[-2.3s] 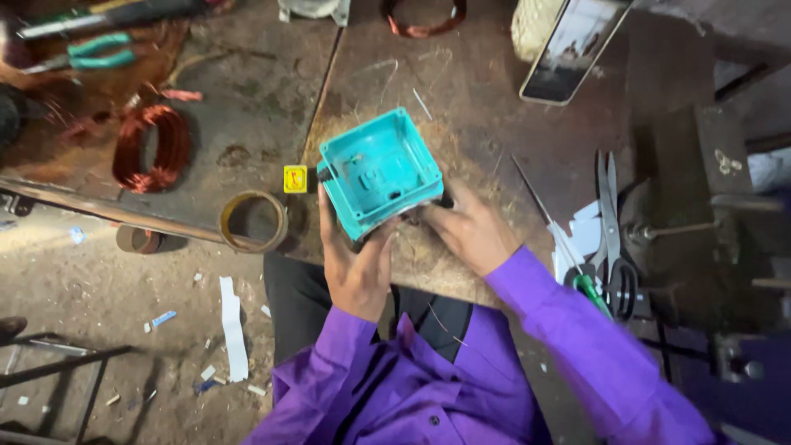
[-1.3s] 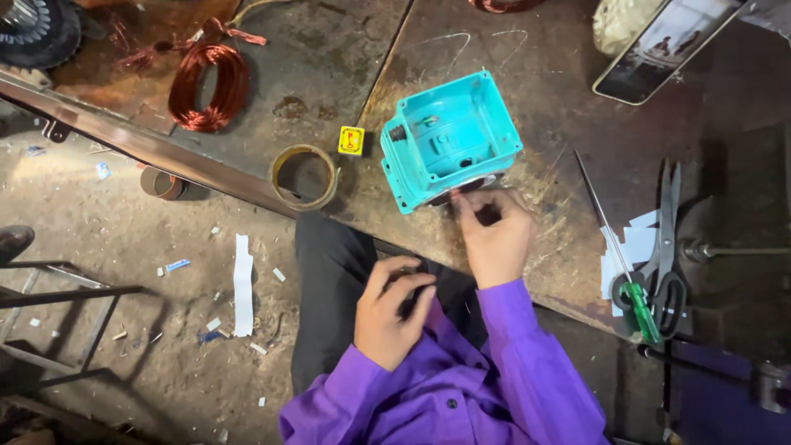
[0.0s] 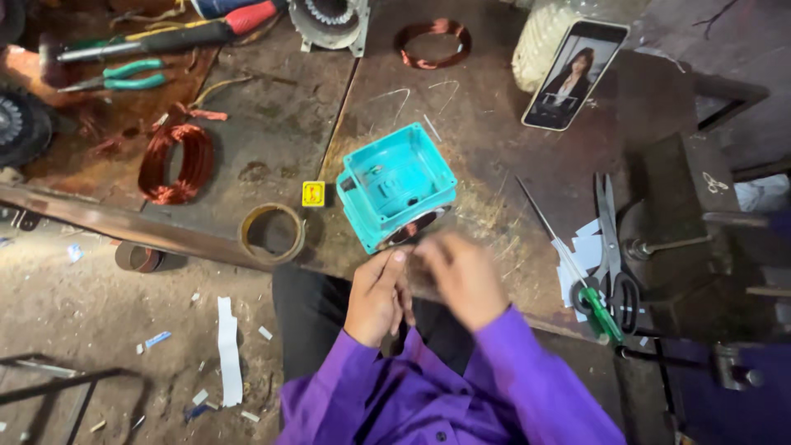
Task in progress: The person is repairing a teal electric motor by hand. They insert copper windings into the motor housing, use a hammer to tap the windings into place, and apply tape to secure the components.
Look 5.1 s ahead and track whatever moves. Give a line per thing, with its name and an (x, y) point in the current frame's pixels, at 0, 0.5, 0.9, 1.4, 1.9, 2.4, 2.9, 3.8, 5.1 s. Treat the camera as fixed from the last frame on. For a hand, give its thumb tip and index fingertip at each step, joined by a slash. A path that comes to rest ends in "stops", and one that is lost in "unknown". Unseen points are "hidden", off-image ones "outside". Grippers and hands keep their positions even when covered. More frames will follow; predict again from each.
left hand: (397, 255)/(421, 248) (395, 250)/(421, 243) (393, 251)/(423, 247) (395, 251)/(423, 246) (414, 252)/(428, 250) (412, 263)/(418, 246) (416, 288)/(416, 267) (390, 267)/(412, 238) (311, 138)/(315, 134)
right hand: (430, 251)/(431, 249) (430, 249)/(432, 244) (429, 248)/(434, 244) (433, 251)/(436, 251) (436, 253)/(436, 236) (421, 258)/(419, 249) (428, 249)/(437, 235) (418, 235)/(420, 225) (417, 247)/(427, 229)

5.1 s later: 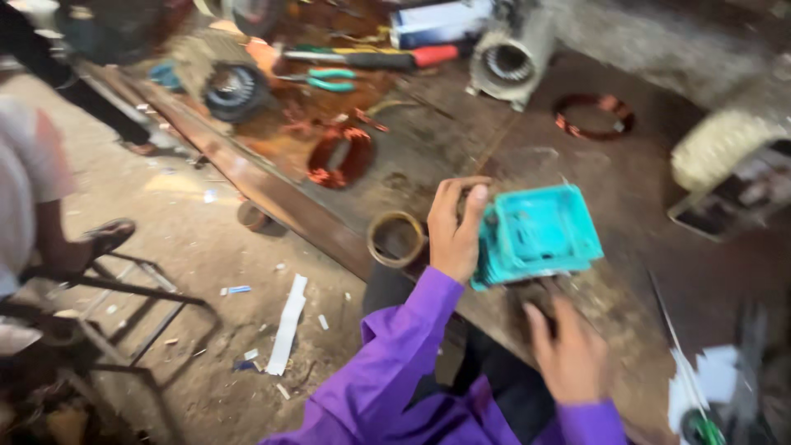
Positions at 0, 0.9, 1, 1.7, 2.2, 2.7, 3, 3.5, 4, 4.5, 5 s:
teal motor housing: (536, 237) (536, 237) (536, 237) (536, 237) (556, 255) (554, 241) (538, 240) (541, 237) stops
hammer with black grip: (346, 59) hidden hidden (449, 132) (427, 142) stops
left hand: (470, 182)/(471, 178) (361, 11)/outside outside (522, 171)/(509, 174) (587, 386)/(548, 300) (532, 317)/(541, 283) (523, 302)/(524, 277) (522, 299)/(524, 277) (515, 292)/(530, 274) (523, 299)/(529, 275) (527, 291)/(531, 271)
right hand: (535, 312)/(551, 298) (579, 337)/(588, 336) (579, 337)/(588, 335) (583, 351)/(602, 323) (619, 197)/(574, 206) (551, 326)/(560, 292) (537, 310)/(549, 290) (529, 301)/(552, 288) (536, 302)/(543, 280) (536, 299)/(547, 280) (543, 299)/(548, 281)

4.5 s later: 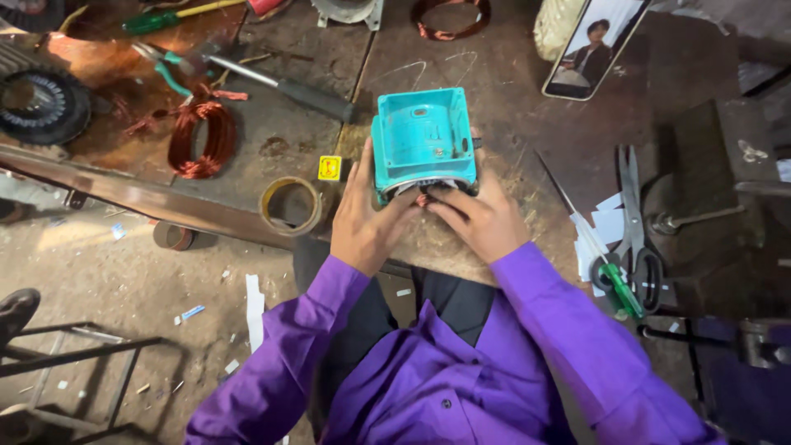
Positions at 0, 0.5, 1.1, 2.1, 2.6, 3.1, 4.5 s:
teal motor housing: (424, 145) (421, 145) (422, 138) (414, 153) (416, 157) (414, 148) (382, 142)
hammer with black grip: (274, 84) (274, 84) (274, 84) (274, 84) (274, 84) (274, 84) outside
left hand: (417, 214)/(414, 188) (418, 205)/(413, 185) (355, 167)/(351, 158) (345, 119)/(365, 149) (433, 217)/(349, 154) (426, 208)/(355, 149) (232, 55)/outside
right hand: (430, 209)/(434, 188) (439, 207)/(436, 188) (453, 201)/(449, 179) (467, 226)/(481, 216) (443, 205)/(462, 171) (443, 193)/(461, 169) (463, 268)/(435, 230)

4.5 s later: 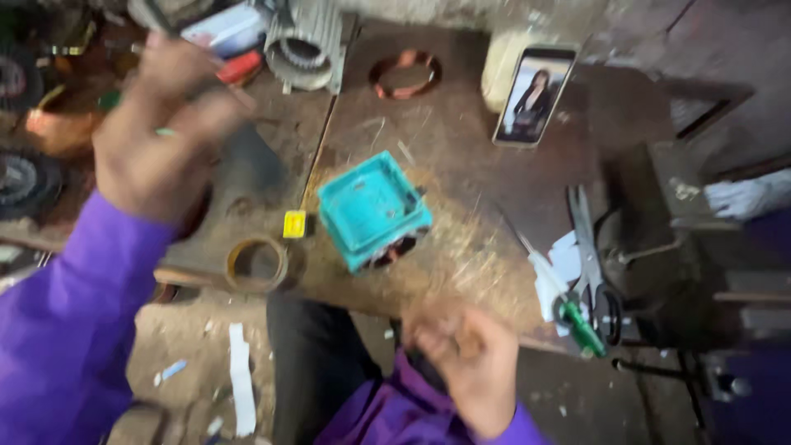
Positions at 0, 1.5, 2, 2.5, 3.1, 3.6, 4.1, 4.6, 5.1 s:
teal motor housing: (374, 211) (401, 211) (407, 214) (470, 191) (484, 171) (422, 205) (393, 220) (401, 207) (398, 200)
hammer with black grip: (210, 99) (456, 341) (468, 343) (508, 336) (494, 284) (546, 314) (542, 283) stops
left hand: (244, 141)/(242, 97) (340, 201)/(362, 189) (344, 209)/(368, 201) (418, 153)/(415, 165) (456, 117)/(451, 138) (364, 169)/(370, 185) (396, 263)/(339, 225) (397, 257)/(343, 221) (403, 256)/(399, 240)
right hand: (448, 335)/(426, 291) (448, 332)/(427, 369) (461, 339)/(434, 363) (521, 312)/(487, 336) (504, 267)/(485, 291) (530, 299)/(533, 299) (431, 249)/(474, 214) (434, 247)/(467, 230) (420, 256)/(421, 242)

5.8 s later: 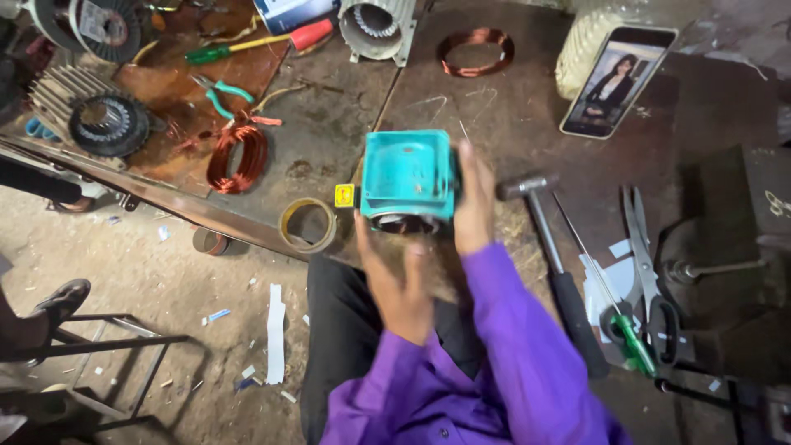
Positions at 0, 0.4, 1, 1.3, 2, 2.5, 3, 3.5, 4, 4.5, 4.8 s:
teal motor housing: (407, 180) (420, 185) (420, 186) (422, 199) (407, 202) (402, 198) (379, 208) (383, 210) (431, 182) (476, 160) (483, 156)
hammer with black grip: (556, 269) (556, 269) (556, 269) (556, 269) (571, 253) (484, 318) (474, 311) (467, 321) (518, 323) (531, 281) (529, 278)
left hand: (417, 244)/(359, 211) (393, 213)/(376, 157) (402, 219)/(373, 174) (416, 258)/(355, 214) (336, 199)/(372, 188) (355, 186)/(379, 182) (336, 198)/(345, 180) (342, 197)/(361, 175) (392, 166)/(387, 154) (450, 100)/(441, 121) (458, 95)/(446, 122)
right hand: (469, 148)/(452, 139) (429, 226)/(476, 208) (423, 230)/(481, 200) (496, 191)/(494, 162) (560, 263)/(582, 245) (482, 326)/(489, 282) (483, 320)/(483, 279) (479, 329)/(479, 286) (519, 326)/(533, 283) (521, 290)/(548, 258) (516, 283)/(538, 251)

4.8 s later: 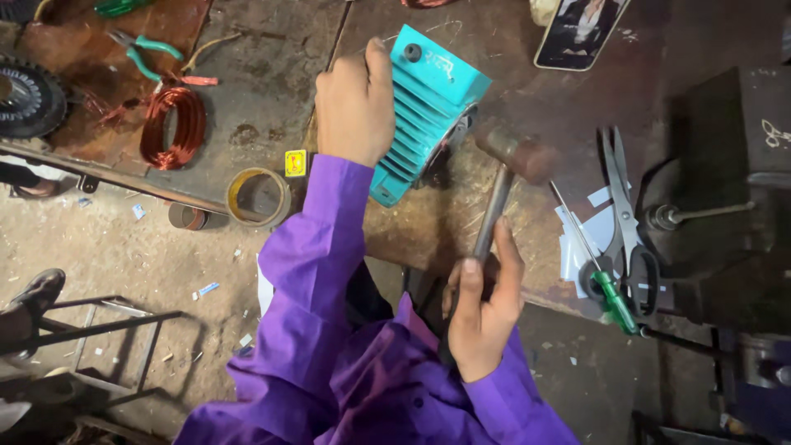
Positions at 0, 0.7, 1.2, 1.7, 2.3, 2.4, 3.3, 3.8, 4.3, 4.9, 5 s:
teal motor housing: (423, 114) (361, 166) (359, 170) (347, 164) (344, 169) (335, 166) stops
hammer with black grip: (482, 247) (445, 302) (513, 264) (504, 200) stops
left hand: (377, 44)/(374, 77) (290, 160)/(322, 157) (290, 132)/(314, 148) (359, 241)/(346, 221) (356, 231)/(348, 214) (349, 255)/(334, 241) outside outside outside (366, 317)/(374, 329) (359, 295)/(371, 285)
right hand: (463, 258)/(487, 219) (448, 316)/(462, 268) (486, 281)/(510, 233) (392, 244)/(382, 214) (383, 232)/(377, 207) (395, 235)/(397, 214) (423, 230)/(429, 228) (422, 229)/(428, 228) (418, 230)/(424, 226) (364, 226)/(365, 225) (368, 223)/(367, 224)

